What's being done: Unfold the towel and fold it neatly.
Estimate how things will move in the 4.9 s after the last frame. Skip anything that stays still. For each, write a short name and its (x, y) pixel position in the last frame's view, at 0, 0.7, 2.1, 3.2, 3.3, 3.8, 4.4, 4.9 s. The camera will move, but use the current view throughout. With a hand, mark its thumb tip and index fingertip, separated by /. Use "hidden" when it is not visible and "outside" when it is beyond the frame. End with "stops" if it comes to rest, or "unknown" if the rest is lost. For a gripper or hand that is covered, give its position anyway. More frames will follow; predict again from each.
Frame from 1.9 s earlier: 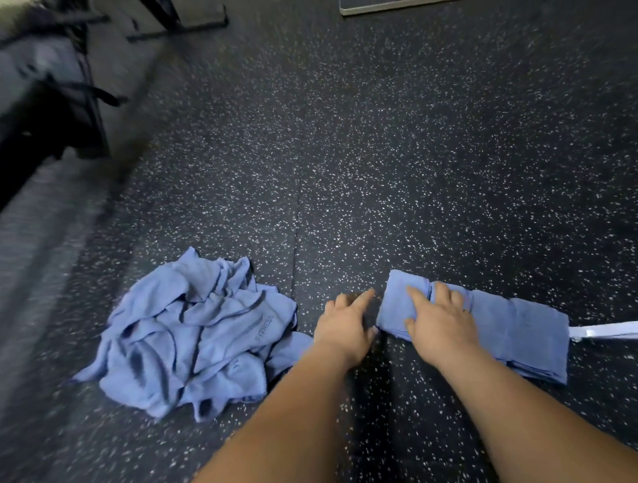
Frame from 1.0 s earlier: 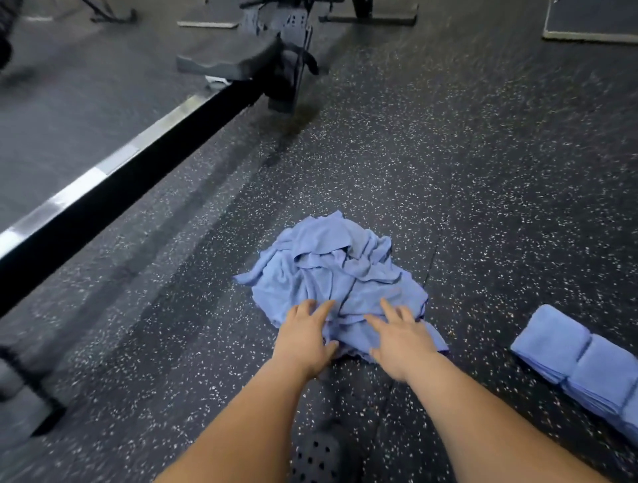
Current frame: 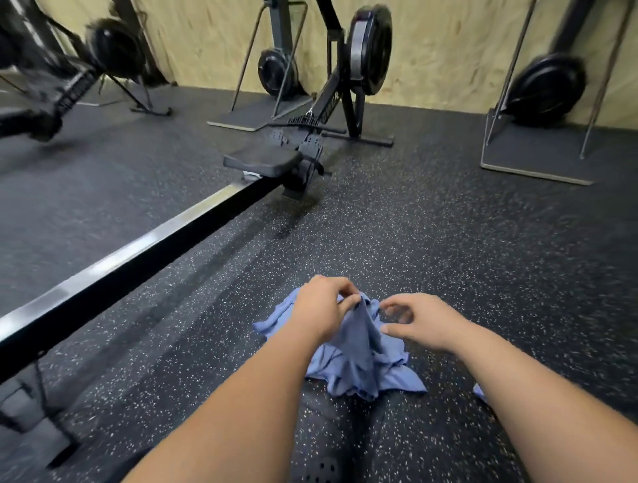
blue microfiber towel: (357, 344) (441, 399) (459, 341) (490, 341) (490, 347) (511, 309) (460, 370) (480, 335)
left hand: (358, 296)/(357, 300) (435, 336)/(430, 338) (480, 301)/(475, 304) (450, 312)/(449, 310) (443, 315)/(441, 314) (403, 288)/(406, 287) (512, 308)/(515, 302) (486, 280)/(485, 288)
right hand: (380, 332)/(379, 310) (491, 328)/(496, 332) (501, 326)/(489, 301) (580, 260)/(575, 268) (590, 256)/(584, 265) (630, 274)/(623, 283) (525, 306)/(530, 296) (578, 324)/(576, 318)

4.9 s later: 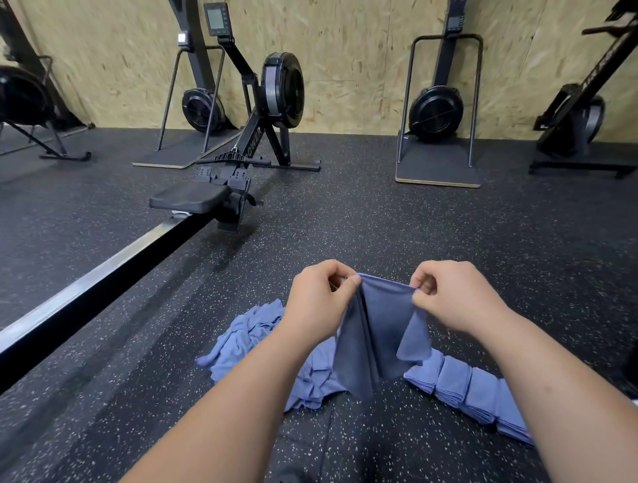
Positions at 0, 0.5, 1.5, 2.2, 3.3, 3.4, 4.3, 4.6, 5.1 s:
blue microfiber towel: (379, 324) (371, 327) (362, 346) (365, 331) (386, 305) (384, 306) (392, 299) (393, 308) (400, 338)
left hand: (354, 279)/(353, 285) (325, 276)/(327, 277) (371, 292)/(369, 279) (295, 258)/(299, 254) (289, 260)/(293, 260) (287, 259)/(290, 258) (295, 256)/(296, 257) (307, 264)/(304, 269) (360, 276)/(360, 281)
right hand: (420, 300)/(416, 295) (425, 280)/(422, 275) (375, 297)/(390, 299) (420, 308)/(446, 308) (476, 262)/(483, 250) (472, 264)/(474, 246) (493, 246)/(501, 248) (483, 260)/(483, 265) (418, 266)/(421, 271)

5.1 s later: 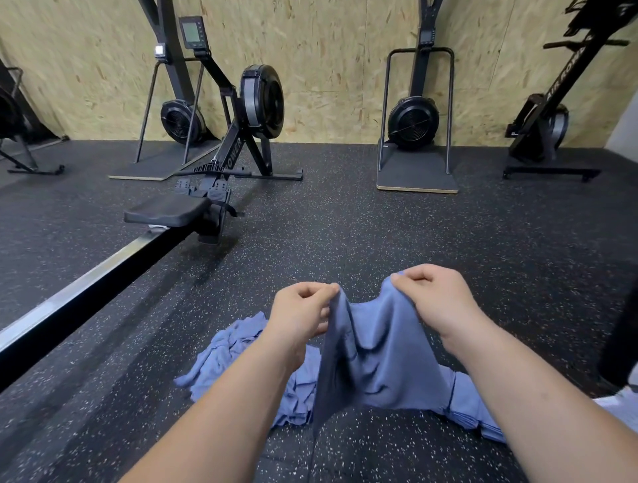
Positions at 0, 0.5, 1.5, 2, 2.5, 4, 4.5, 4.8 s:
blue microfiber towel: (377, 351) (358, 350) (380, 334) (362, 322) (366, 336) (345, 352) (336, 322) (341, 320)
left hand: (335, 289)/(335, 294) (354, 295)/(358, 295) (344, 314)/(342, 311) (342, 294)/(339, 290) (328, 294)/(327, 290) (349, 290)/(348, 287) (290, 260)/(291, 261) (313, 271)/(315, 267)
right hand: (393, 276)/(395, 281) (368, 293)/(368, 294) (394, 272)/(389, 268) (418, 291)/(413, 289) (419, 287)/(413, 288) (374, 343)/(376, 330) (409, 348)/(416, 349) (412, 357)/(415, 353)

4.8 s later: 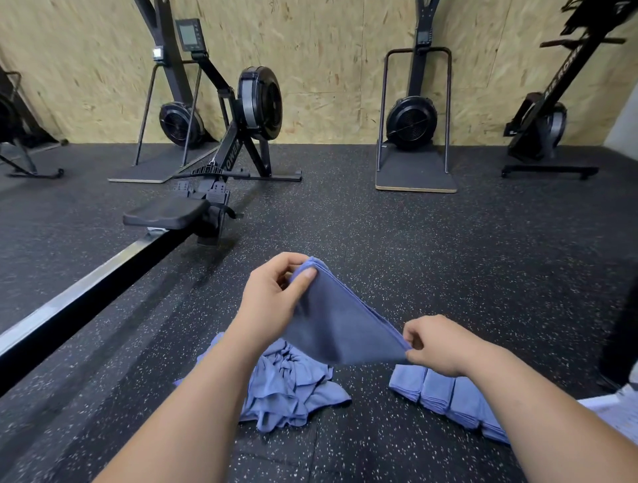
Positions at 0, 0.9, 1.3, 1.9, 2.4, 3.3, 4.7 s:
blue microfiber towel: (339, 321) (346, 338) (343, 322) (341, 295) (349, 301) (344, 313) (355, 316)
left hand: (311, 272)/(313, 268) (318, 277)/(326, 272) (295, 260)/(299, 258) (260, 268)/(265, 261) (346, 279)/(345, 267) (332, 273)/(333, 278) (348, 281)/(352, 273)
right hand: (411, 357)/(414, 353) (364, 345)/(360, 332) (376, 336)/(377, 325) (403, 293)/(401, 284) (381, 290)/(382, 286) (384, 277)/(380, 271) (383, 278)/(386, 273)

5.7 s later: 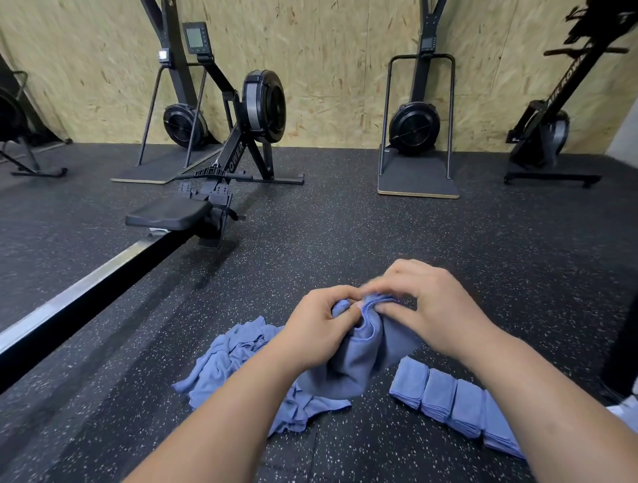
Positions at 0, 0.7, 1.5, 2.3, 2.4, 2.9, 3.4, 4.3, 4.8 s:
blue microfiber towel: (361, 344) (365, 308) (374, 327) (375, 316) (376, 312) (371, 301) (380, 321) (457, 313) (447, 377)
left hand: (361, 305)/(372, 304) (298, 263)/(293, 264) (297, 282)/(282, 280) (302, 310)/(309, 299) (301, 302)/(305, 297) (289, 270)/(288, 283) (323, 279)/(311, 311) (441, 324)/(441, 322) (438, 373)/(438, 348)
right hand: (375, 307)/(363, 289) (441, 280)/(440, 273) (438, 285)/(443, 263) (444, 312)/(436, 288) (446, 307)/(439, 297) (440, 280)/(436, 290) (437, 289)/(441, 304) (481, 313)/(491, 300) (463, 380)/(465, 362)

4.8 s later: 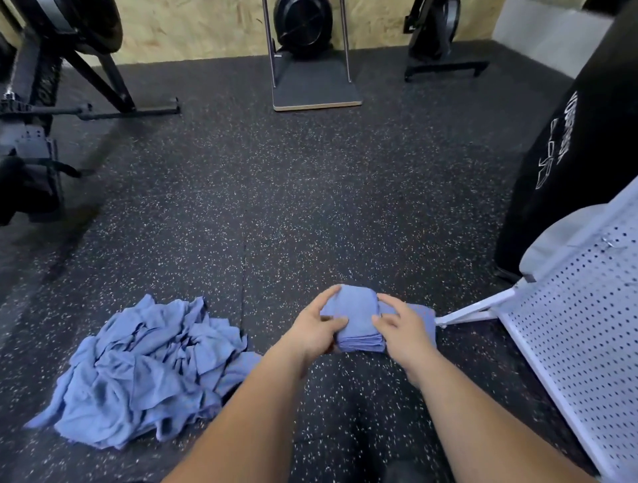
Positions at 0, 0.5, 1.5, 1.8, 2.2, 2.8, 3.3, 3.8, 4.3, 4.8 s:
blue microfiber towel: (357, 317) (322, 326) (303, 314) stops
blue microfiber towel: hidden hidden hidden hidden (190, 376) (166, 388) (112, 400) outside outside (211, 450)
left hand: (344, 320)/(343, 290) (305, 333)/(312, 305) (300, 330)/(289, 301) (265, 348)/(250, 321) (183, 401)/(173, 370) (154, 383)/(153, 387) (79, 350)/(75, 364) outside (92, 414)/(94, 393) (160, 336)/(171, 336)
right hand: (373, 318)/(373, 297) (329, 335)/(337, 312) (320, 342)/(322, 316) (279, 344)/(285, 315) (216, 386)/(218, 351) (179, 399)/(174, 372) (138, 367)/(139, 366) (108, 351)/(97, 359) (105, 393)/(75, 398) (221, 301)/(222, 311)

